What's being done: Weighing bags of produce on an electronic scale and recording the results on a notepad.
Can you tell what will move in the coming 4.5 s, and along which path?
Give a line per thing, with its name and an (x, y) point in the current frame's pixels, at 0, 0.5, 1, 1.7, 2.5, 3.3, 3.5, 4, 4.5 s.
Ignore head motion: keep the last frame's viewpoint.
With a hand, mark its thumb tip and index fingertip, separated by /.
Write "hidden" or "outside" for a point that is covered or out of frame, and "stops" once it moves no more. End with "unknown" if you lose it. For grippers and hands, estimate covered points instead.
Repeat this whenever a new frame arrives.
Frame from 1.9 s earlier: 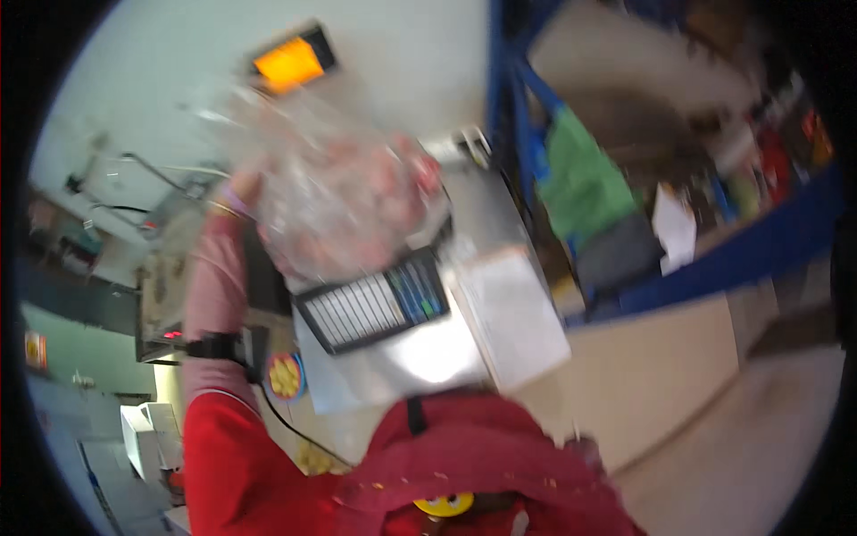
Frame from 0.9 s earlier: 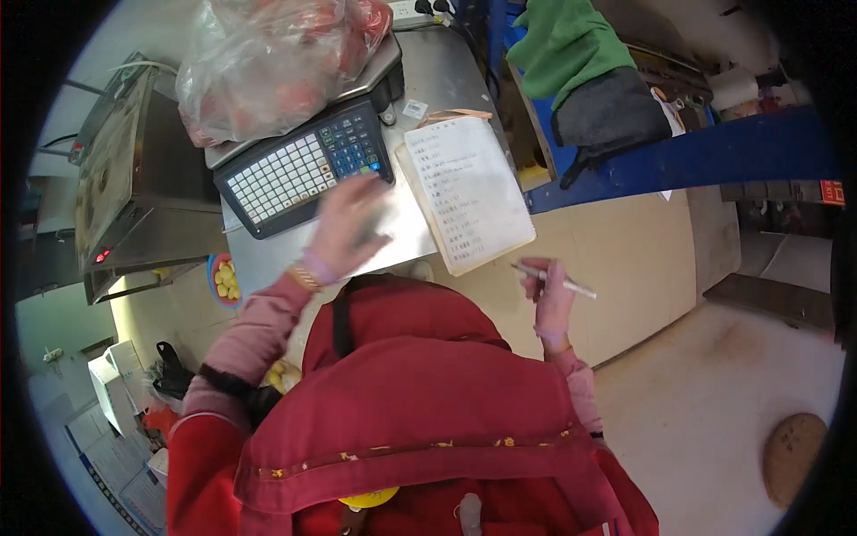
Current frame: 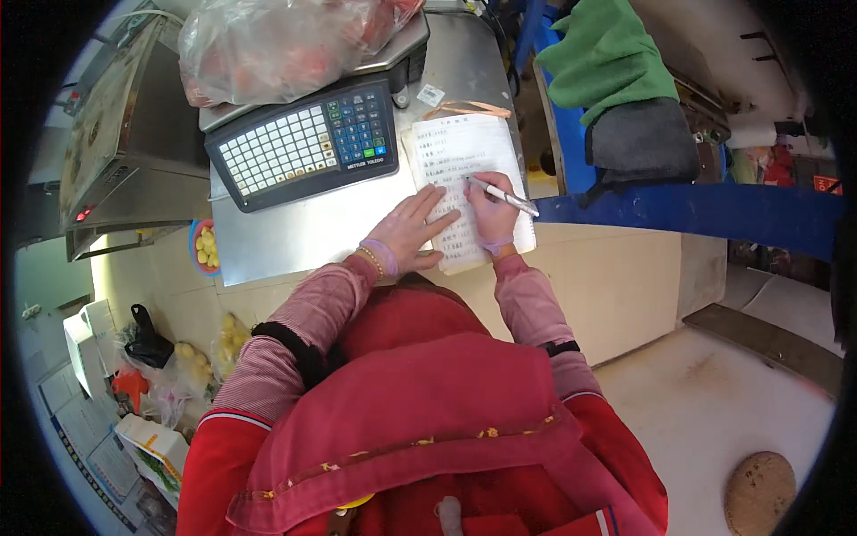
white pen: (502, 194) (489, 203) (493, 201) (512, 198) (511, 195) (508, 182) (511, 179) (523, 185) (546, 291)
left hand: (438, 255)/(456, 213) (439, 253)/(456, 211) (440, 254)/(456, 212) (433, 250)/(448, 212) (424, 242)/(441, 216) (421, 244)/(444, 224) (420, 243)/(440, 225) (419, 238)/(432, 222) (418, 237)/(430, 223)
right hand: (473, 186)/(477, 179) (467, 193)/(468, 185) (471, 189)/(473, 183) (490, 183)/(488, 172) (488, 180)/(485, 170) (485, 169)/(481, 162) (486, 168)/(481, 162) (500, 172)/(490, 167) (540, 263)/(536, 254)

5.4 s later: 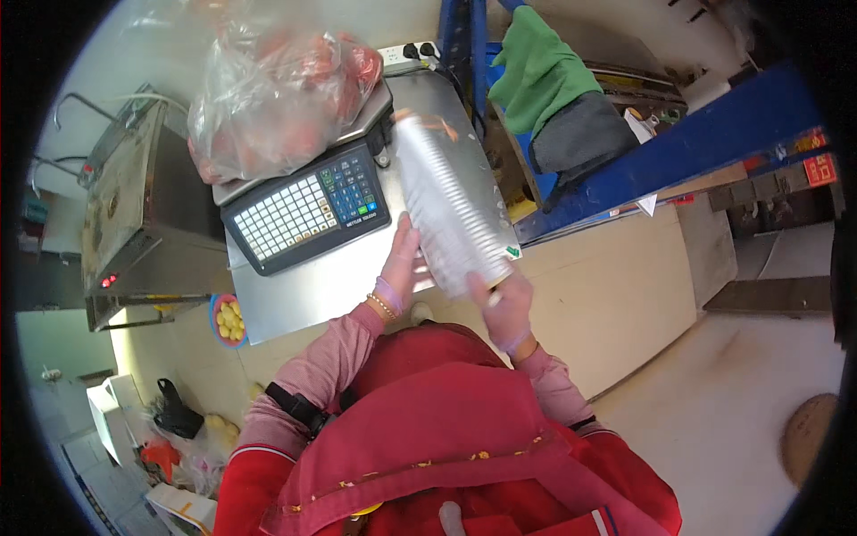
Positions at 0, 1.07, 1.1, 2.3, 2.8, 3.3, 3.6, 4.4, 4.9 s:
clear plastic bag of red fruit: (279, 105) (279, 105) (279, 105) (279, 105) (279, 105) (279, 105) (279, 105) (221, 126) (234, 130)
spiral notepad: (449, 208) (402, 254) (402, 253) (417, 250) (416, 249) (417, 224) (471, 229) (453, 225) (453, 225)
white pen: (494, 296) (414, 367) (414, 367) (420, 363) (419, 361) (474, 346) hidden hidden hidden
left hand: (414, 234)/(424, 229) (394, 230)/(454, 229) (395, 230)/(454, 229) (414, 228)/(468, 231) (413, 227)/(467, 229) (415, 219)/(454, 222) (434, 235)/(436, 220) (312, 355)/(317, 349) (403, 489)/(407, 485)
right hand: (469, 282)/(477, 272) (402, 370)/(390, 312) (403, 370)/(390, 313) (416, 347)/(405, 306) (415, 340)/(403, 303) (460, 317)/(462, 292) (505, 275)/(505, 279) (243, 51)/outside (244, 26)/(258, 40)

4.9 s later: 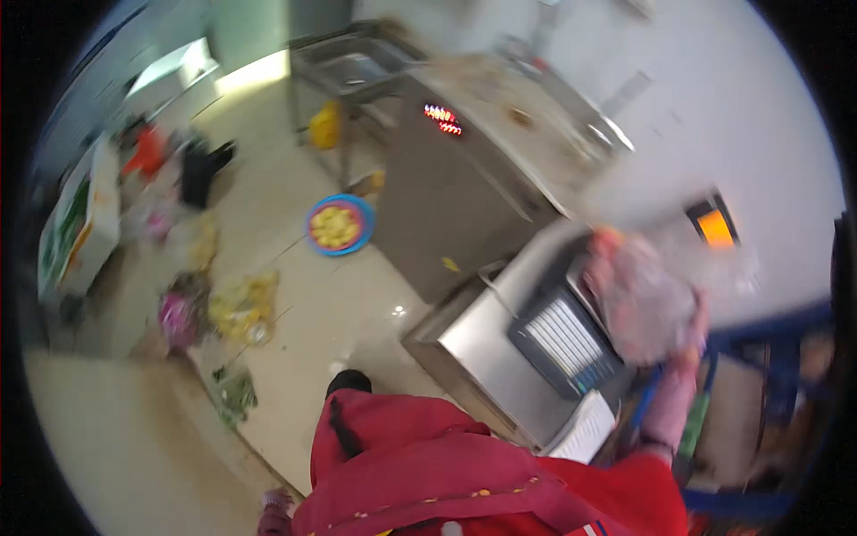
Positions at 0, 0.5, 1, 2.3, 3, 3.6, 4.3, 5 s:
clear plastic bag of red fruit: (640, 297) (545, 283) (320, 151) (227, 83) (202, 43) (131, 96) (89, 172) (89, 172)
left hand: (279, 479)/(285, 481) (173, 313)/(177, 316) (68, 309)/(62, 308) unknown
right hand: (700, 285)/(683, 280) (656, 200)/(632, 206) (357, 84)/(357, 97) (237, 42)/(241, 48) (207, 17)/(209, 20) (119, 76)/(120, 77) (110, 141)/(111, 144) (182, 94)/(186, 94)

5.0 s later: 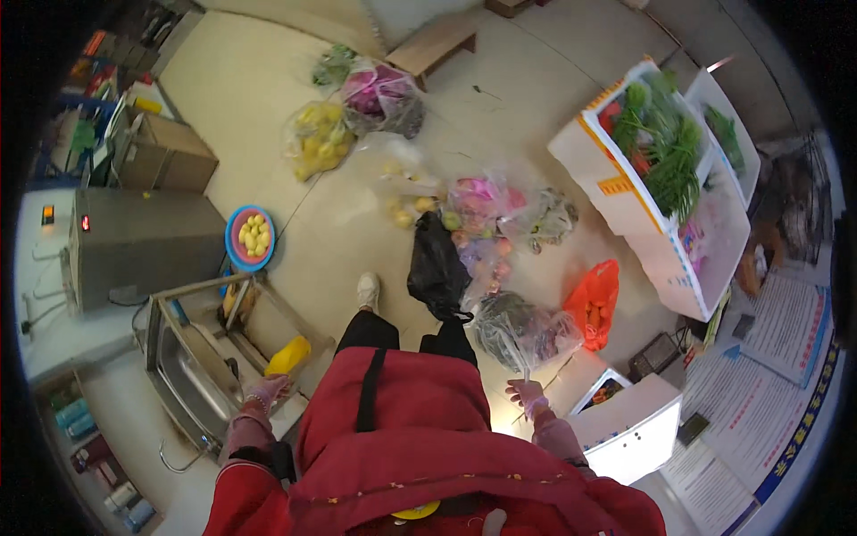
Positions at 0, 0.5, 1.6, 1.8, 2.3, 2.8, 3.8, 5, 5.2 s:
white pen: (526, 374) hidden (290, 143) (299, 147) (286, 121) hidden hidden (164, 63) (162, 65)
left hand: (286, 377)/(287, 377) (259, 342)/(262, 344) (229, 331)/(236, 331) (231, 340)/(237, 340) (201, 260)/(207, 263) (190, 209)/(194, 214) (207, 126)/(208, 130) (202, 92)/(207, 95) (186, 92)/(193, 95)
right hand: (516, 383)/(510, 383) (463, 310)/(462, 309) (288, 151)/(286, 151) (296, 153)/(296, 155) (283, 130)/(288, 135) (253, 79)/(260, 82) (198, 38)/(203, 38) (165, 62)/(168, 60) (164, 64)/(167, 62)

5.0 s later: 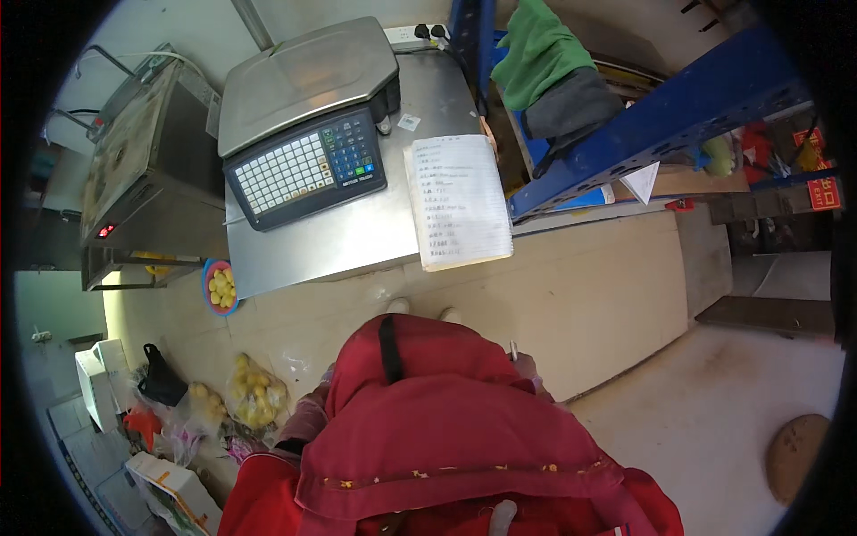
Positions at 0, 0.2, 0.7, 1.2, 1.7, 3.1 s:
white pen: (513, 348) (518, 343) (516, 342) (519, 343) (521, 338) (431, 316)
left hand: (349, 368)/(348, 365) (352, 362)/(350, 361) (361, 369)/(359, 365) (363, 368)/(361, 364) (359, 367)/(357, 364) (373, 437)/(373, 435)
right hand: (502, 358)/(504, 360) (504, 352)/(508, 353) (503, 352)/(507, 353) (507, 353)/(509, 355) (512, 346)/(513, 350) (421, 326)/(436, 330)

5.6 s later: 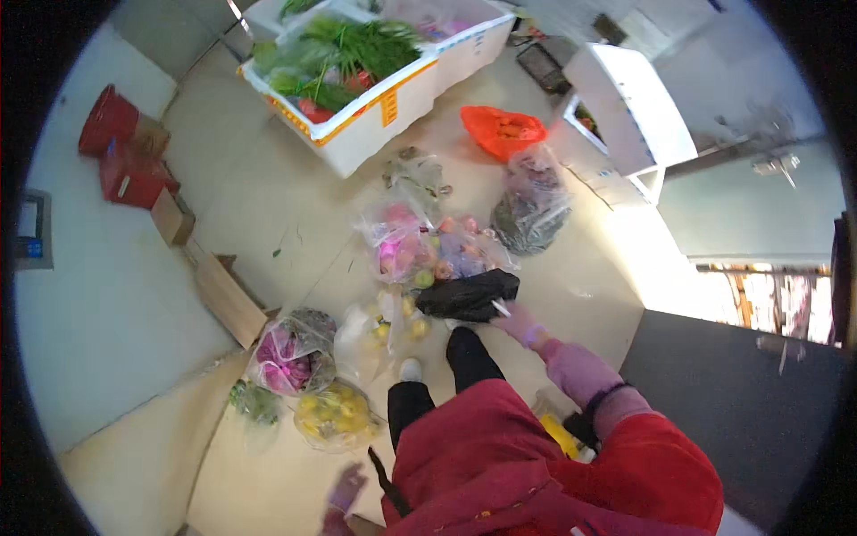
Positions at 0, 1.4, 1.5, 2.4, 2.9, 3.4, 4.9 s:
white pen: (502, 308) outside outside outside hidden outside outside
clear plastic bag of small green fruit: (415, 178) (344, 480) (346, 492) outside outside outside outside
left hand: (364, 474)/(359, 461) (340, 513)/(305, 520) (337, 517)/(307, 519) outside outside unknown
right hand: (501, 323)/(508, 310) outside outside outside unknown

